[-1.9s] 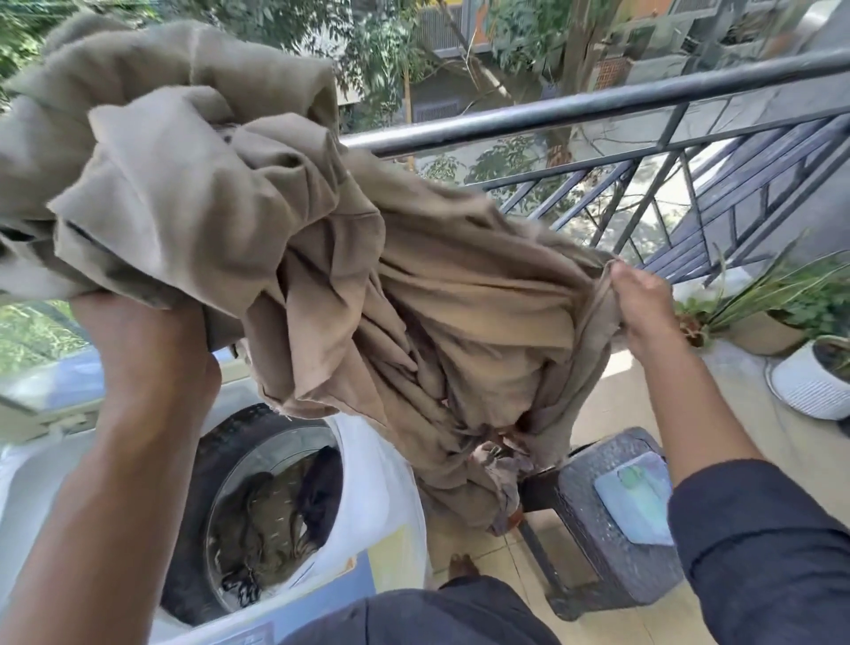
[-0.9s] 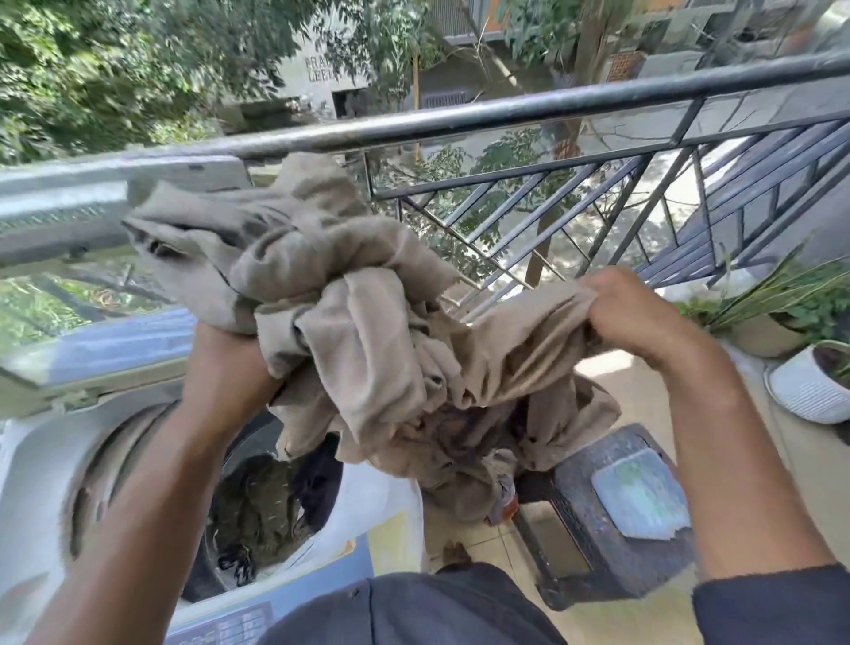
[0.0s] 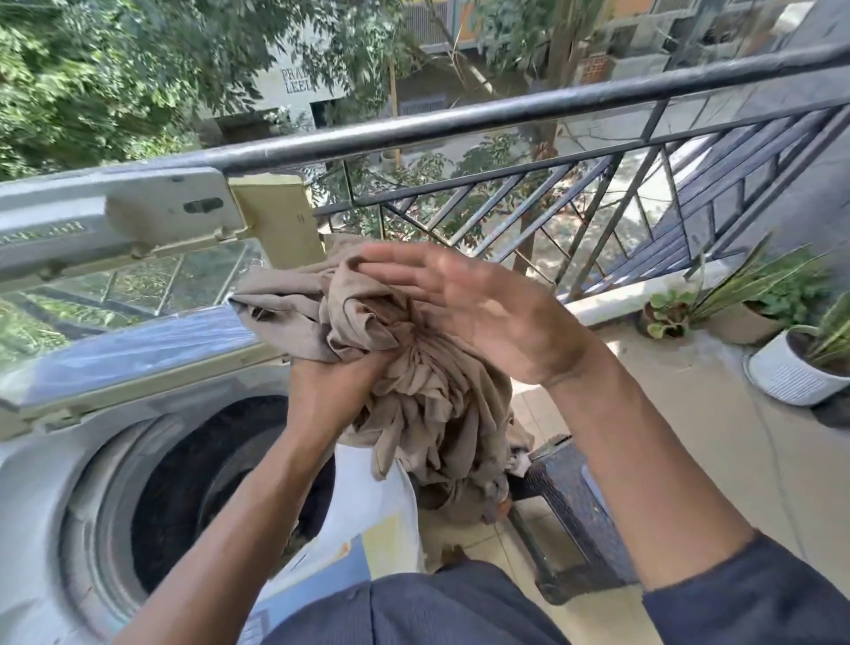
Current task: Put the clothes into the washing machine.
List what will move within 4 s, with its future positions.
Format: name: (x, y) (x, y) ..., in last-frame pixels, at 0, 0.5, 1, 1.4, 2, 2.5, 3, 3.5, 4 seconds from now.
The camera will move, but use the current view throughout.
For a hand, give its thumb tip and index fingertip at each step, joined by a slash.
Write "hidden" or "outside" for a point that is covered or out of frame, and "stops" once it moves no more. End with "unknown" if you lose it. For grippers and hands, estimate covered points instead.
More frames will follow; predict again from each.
large taupe sheet: (398, 359) (370, 323) (378, 304) (372, 300) (375, 307) (391, 308) (377, 310) (393, 320) (392, 330)
left hand: (401, 334)/(378, 311) (336, 277)/(300, 251) (322, 252)/(293, 220) (297, 246)/(254, 204) (307, 244)/(271, 215) (427, 288)/(385, 266) (374, 278)/(327, 257) (379, 282)/(343, 257) (359, 272)/(321, 259)
right hand: (428, 272)/(373, 264) (470, 432)/(464, 369) (629, 245)/(595, 221) (656, 270)/(634, 290) (561, 229)/(544, 251) (390, 253)/(391, 285) (443, 338)/(456, 333) (509, 319)/(491, 302) (515, 308)/(490, 298)

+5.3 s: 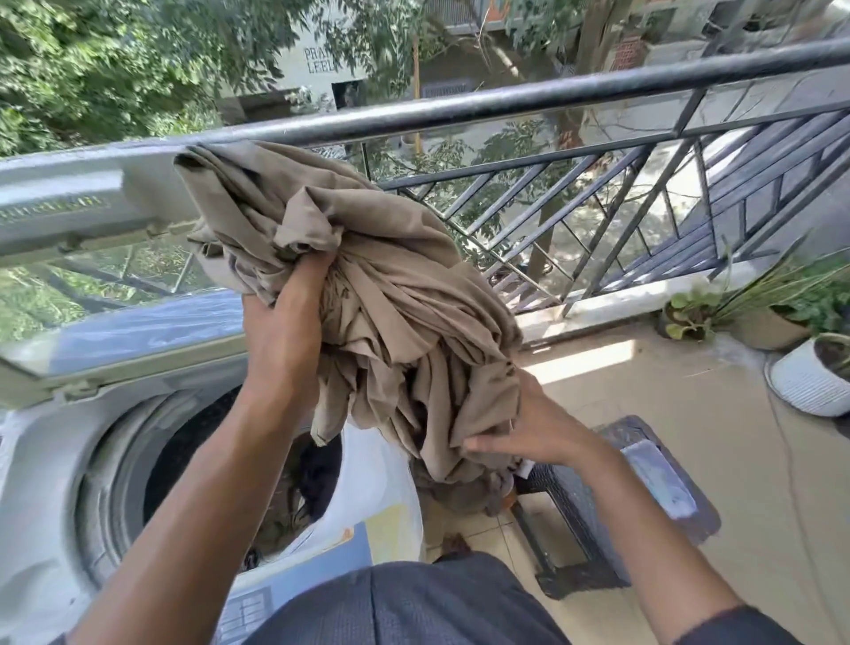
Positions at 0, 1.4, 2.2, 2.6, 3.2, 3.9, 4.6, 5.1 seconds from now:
large taupe sheet: (379, 306) (375, 292) (358, 277) (353, 273) (389, 318) (366, 309) (339, 330) (318, 347)
right hand: (465, 445)/(497, 364) (399, 240)/(358, 221) unknown

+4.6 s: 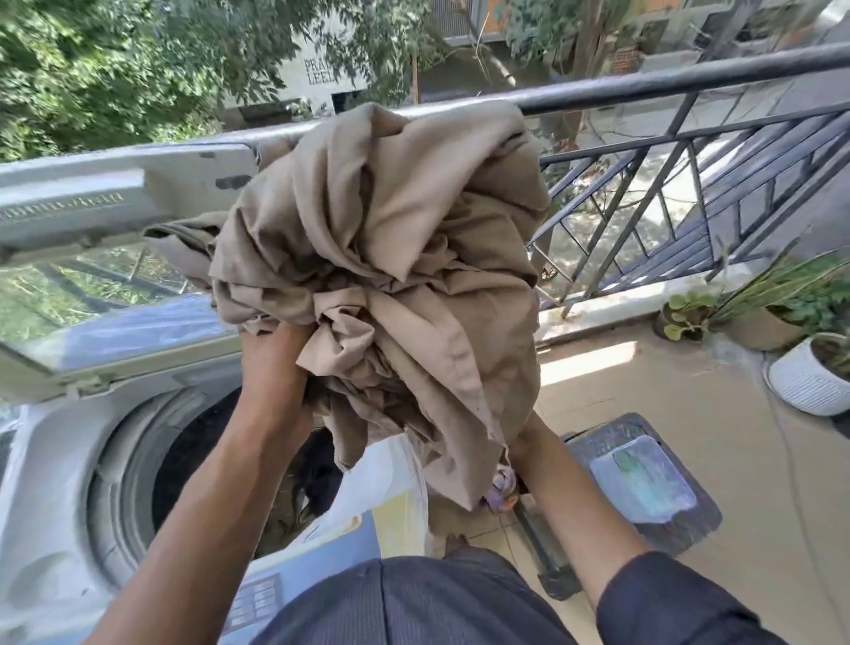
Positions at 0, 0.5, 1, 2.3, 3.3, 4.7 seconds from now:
large taupe sheet: (360, 314) (349, 323) (224, 409) (252, 482) stops
purple, cream and orange patterned sheet: (502, 485) (502, 485) hidden hidden hidden (465, 408)

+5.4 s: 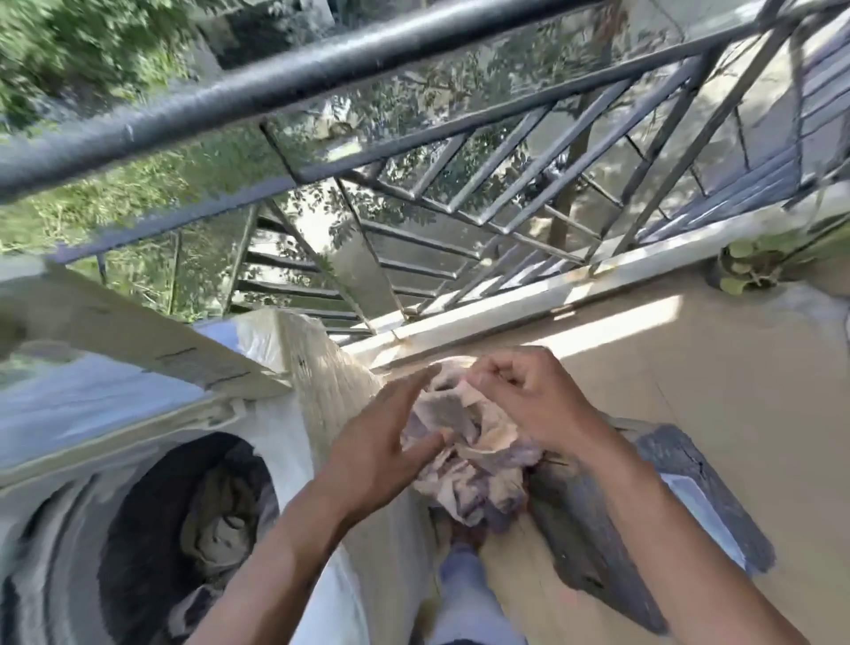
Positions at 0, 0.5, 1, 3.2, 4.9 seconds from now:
purple, cream and orange patterned sheet: (467, 446) (404, 517) (342, 571) (384, 509) (327, 536)
left hand: (447, 435)/(437, 365) (300, 377)/(339, 358) outside (222, 500)/(235, 441) (54, 577)/outside
right hand: (467, 373)/(476, 395) (431, 454)/(442, 407) (403, 501)/(436, 467) (523, 339)/(529, 360) (557, 387)/(503, 381)

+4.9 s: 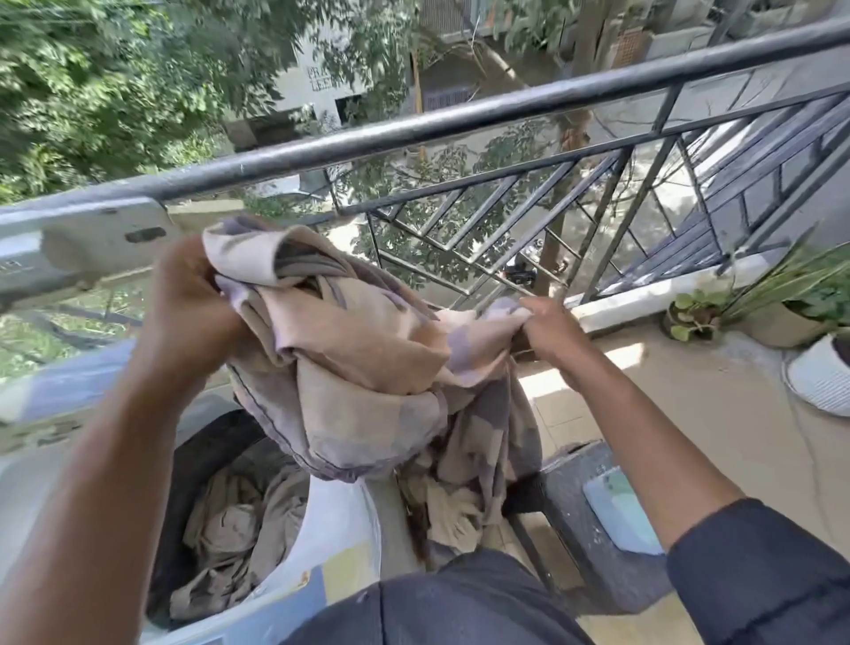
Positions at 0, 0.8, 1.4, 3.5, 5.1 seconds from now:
purple, cream and orange patterned sheet: (385, 372) (405, 389) (362, 346) (378, 354) (377, 365)
left hand: (302, 290)/(300, 241) (357, 321)/(358, 299) (287, 274)/(297, 241) (314, 325)/(312, 306) (309, 318)/(296, 278)
right hand: (526, 325)/(490, 318) (489, 341)/(470, 319) (472, 403)/(468, 403) (520, 315)/(497, 301) (453, 393)/(451, 398)

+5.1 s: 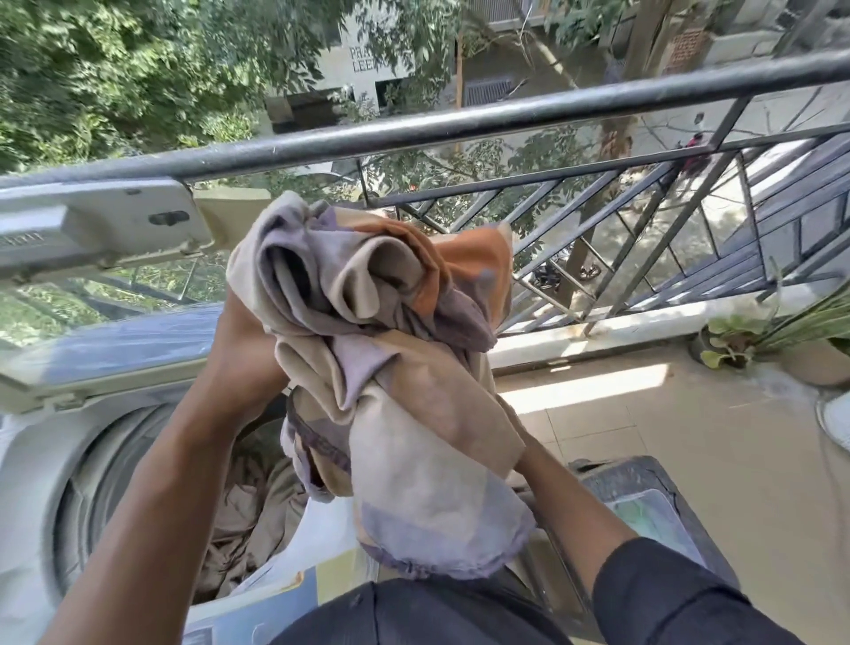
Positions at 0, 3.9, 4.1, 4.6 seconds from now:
purple, cream and orange patterned sheet: (392, 372) (79, 454) (177, 447) (211, 486)
left hand: (325, 328)/(316, 282) outside (93, 514)/(121, 465) (190, 527)/(211, 485)
right hand: (467, 403)/(463, 408) (46, 528)/(79, 462) (157, 509)/(182, 458) (316, 458)/(330, 398)

